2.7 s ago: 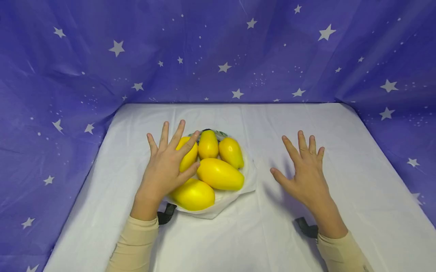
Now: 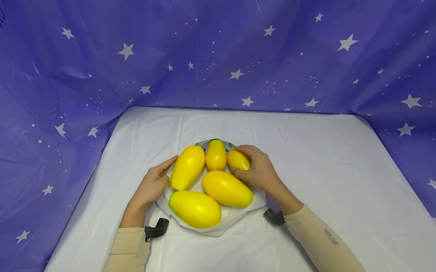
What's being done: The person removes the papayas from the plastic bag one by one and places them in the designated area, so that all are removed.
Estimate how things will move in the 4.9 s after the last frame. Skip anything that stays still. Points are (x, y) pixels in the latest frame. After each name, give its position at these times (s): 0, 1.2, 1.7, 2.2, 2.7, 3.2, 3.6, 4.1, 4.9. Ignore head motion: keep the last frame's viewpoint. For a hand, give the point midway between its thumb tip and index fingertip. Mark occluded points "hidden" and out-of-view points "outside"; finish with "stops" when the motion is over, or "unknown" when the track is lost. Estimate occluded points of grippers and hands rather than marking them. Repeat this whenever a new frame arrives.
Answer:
small yellow papaya: (239, 162) (273, 141) (279, 145) (280, 147) (283, 147) stops
right hand: (233, 160) (269, 136) (276, 140) (277, 140) (276, 137) (252, 147) (235, 167) (223, 187) (224, 188)

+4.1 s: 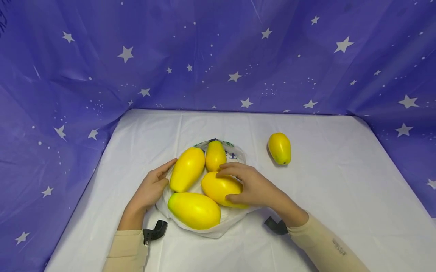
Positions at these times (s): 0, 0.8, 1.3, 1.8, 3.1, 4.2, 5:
large yellow papaya: (225, 190) (226, 188) (237, 173) (265, 154) (311, 148) (308, 151) (307, 152)
right hand: (221, 188) (222, 189) (236, 173) (265, 150) (314, 140) (312, 143) (295, 136)

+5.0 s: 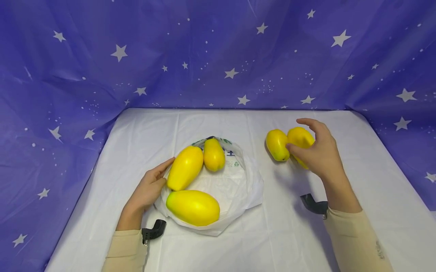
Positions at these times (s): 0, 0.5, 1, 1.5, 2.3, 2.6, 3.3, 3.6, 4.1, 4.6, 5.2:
large green-tipped yellow papaya: (193, 208) (193, 208) (193, 208) (193, 208) (193, 208) (193, 209) (200, 208) (206, 202) (231, 171) (266, 146) (299, 137)
right hand: (292, 132) (257, 142) (226, 167) (209, 192) (196, 215) (195, 218) (203, 214) (209, 207) (236, 176) (270, 151) (302, 137)

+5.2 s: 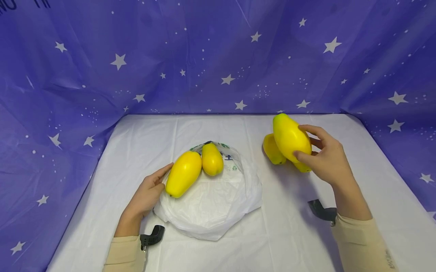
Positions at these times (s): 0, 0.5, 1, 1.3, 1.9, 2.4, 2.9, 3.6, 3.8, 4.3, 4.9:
large green-tipped yellow papaya: (292, 139) (313, 134) (326, 138) (329, 141) (325, 149) stops
right hand: (297, 140) (318, 133) (332, 135) (334, 139) (330, 146) (327, 133) (301, 130) (263, 135) (255, 135) (232, 136) (209, 151)

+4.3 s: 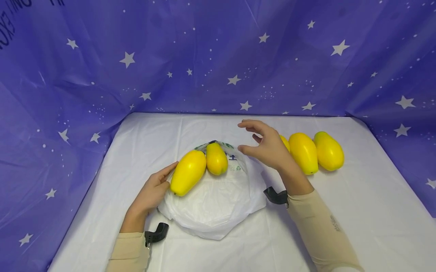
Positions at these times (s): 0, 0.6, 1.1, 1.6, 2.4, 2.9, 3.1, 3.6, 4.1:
small yellow papaya: (217, 159) (217, 159) (216, 160) (216, 159) (232, 151) (250, 144) (258, 141) (276, 138) (288, 136)
right hand: (239, 136) (214, 150) (209, 161) (211, 163) (227, 155) (246, 146) (254, 144) (272, 139) (285, 137)

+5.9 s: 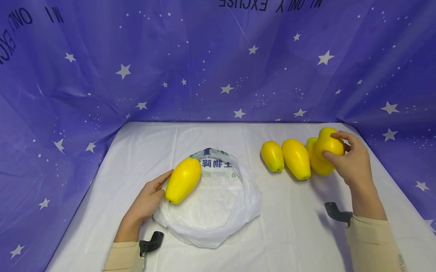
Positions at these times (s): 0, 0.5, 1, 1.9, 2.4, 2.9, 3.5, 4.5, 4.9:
small yellow papaya: (330, 145) (342, 150) (349, 154) (342, 163) (338, 163) stops
right hand: (329, 143) (340, 148) (348, 154) (340, 158) (322, 144) (276, 138) (232, 140) (181, 177) (177, 180)

